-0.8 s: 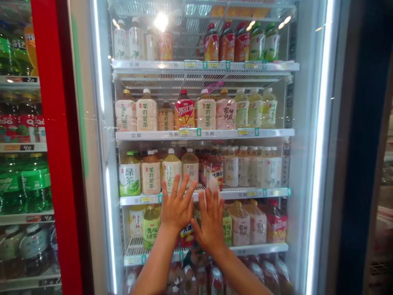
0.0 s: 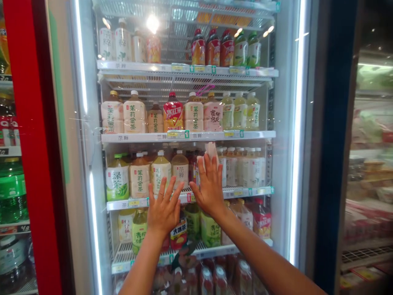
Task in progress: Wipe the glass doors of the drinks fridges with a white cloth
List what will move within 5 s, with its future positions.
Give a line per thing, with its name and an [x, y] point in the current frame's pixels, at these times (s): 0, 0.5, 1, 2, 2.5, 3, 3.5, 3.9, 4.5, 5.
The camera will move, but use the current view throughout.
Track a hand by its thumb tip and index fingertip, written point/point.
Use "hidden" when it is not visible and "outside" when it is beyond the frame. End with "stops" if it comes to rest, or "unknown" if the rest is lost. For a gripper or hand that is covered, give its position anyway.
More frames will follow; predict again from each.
white cloth: [211, 152] [220, 160] [214, 170] [207, 182] [207, 185] [213, 194] [213, 193] [204, 160] [200, 184] [205, 185]
right hand: [190, 184]/[201, 162] [198, 192]/[212, 170] [190, 202]/[205, 179] [182, 215]/[195, 190] [185, 222]/[197, 196] [190, 226]/[204, 201] [193, 226]/[206, 200] [179, 192]/[196, 168] [180, 223]/[192, 195] [185, 220]/[198, 194]

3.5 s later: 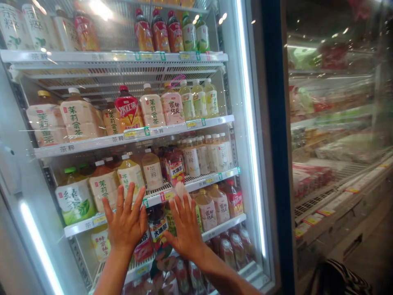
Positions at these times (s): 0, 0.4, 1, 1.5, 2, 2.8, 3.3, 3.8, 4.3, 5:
white cloth: [181, 192] [164, 160] [165, 187] [170, 186] [172, 185] [160, 164] [161, 159] [164, 158] [174, 158] [210, 180]
right hand: [164, 232]/[173, 202] [143, 201]/[155, 172] [148, 235]/[157, 201] [153, 230]/[163, 198] [154, 229]/[164, 197] [141, 207]/[149, 177] [142, 201]/[151, 172] [144, 199]/[154, 170] [154, 198]/[163, 171] [195, 212]/[202, 188]

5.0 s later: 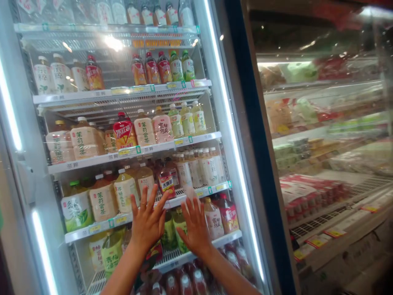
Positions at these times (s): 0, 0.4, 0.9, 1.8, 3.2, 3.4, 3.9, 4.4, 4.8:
white cloth: [191, 195] [198, 165] [195, 164] [191, 157] [202, 158] [206, 173] [203, 181] [175, 182] [146, 144]
left hand: [165, 209]/[168, 193] [178, 191]/[180, 175] [179, 191]/[180, 175] [179, 192]/[180, 176] [178, 191]/[180, 176] [178, 191]/[180, 176] [178, 191]/[180, 176] [145, 203]/[145, 183] [114, 196]/[110, 177]
right hand: [177, 225]/[183, 202] [186, 194]/[190, 176] [184, 190]/[187, 173] [181, 183]/[183, 166] [189, 184]/[195, 167] [192, 199]/[198, 181] [188, 205]/[195, 187] [168, 205]/[168, 187] [141, 173]/[137, 154]

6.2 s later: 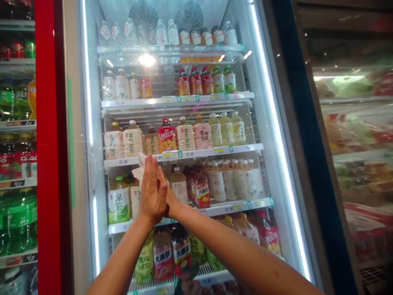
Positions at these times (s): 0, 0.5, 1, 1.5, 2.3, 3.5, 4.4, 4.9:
white cloth: [141, 167] [150, 156] [156, 156] [163, 165] [167, 195] [156, 171] [135, 185] [137, 190]
left hand: [164, 187]/[156, 162] [172, 183]/[169, 162] [174, 183]/[174, 163] [174, 190]/[180, 172] [178, 216]/[181, 198] [174, 189]/[175, 172] [152, 206]/[151, 189] [153, 212]/[152, 195]
right hand: [146, 191]/[143, 168] [192, 195]/[188, 174] [191, 201]/[189, 179] unknown

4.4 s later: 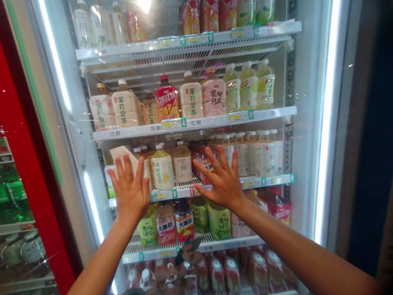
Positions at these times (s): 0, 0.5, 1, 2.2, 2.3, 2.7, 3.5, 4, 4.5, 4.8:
white cloth: [123, 159] [127, 166] [140, 149] [167, 165] [176, 191] [167, 164] [150, 146] [131, 145] [134, 153] [167, 202]
left hand: [147, 182]/[143, 164] [148, 189]/[145, 171] [159, 173]/[158, 152] [187, 190]/[188, 170] [191, 211]/[196, 194] [183, 189]/[184, 168] [167, 178]/[165, 155] [155, 174]/[149, 152] [156, 179]/[150, 158] [180, 219]/[185, 203]

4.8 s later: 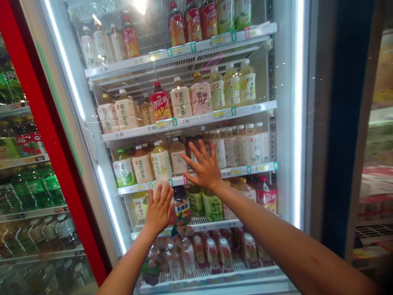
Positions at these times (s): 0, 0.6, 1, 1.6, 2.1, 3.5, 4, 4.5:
white cloth: [162, 185] [172, 130] [199, 175] [141, 142] [126, 144] [151, 159] [165, 174] [191, 167]
left hand: [173, 199]/[174, 185] [187, 159]/[187, 140] [199, 196]/[211, 184] [158, 167]/[155, 150] [147, 164]/[140, 148] [159, 179]/[161, 164] [170, 192]/[175, 178] [191, 188]/[203, 176]
right hand: [182, 173]/[180, 153] [213, 185]/[209, 168] [213, 185]/[209, 167] [213, 185]/[209, 168] [185, 162]/[181, 143] [170, 161]/[168, 140] [170, 161]/[170, 139] [221, 155]/[221, 135]

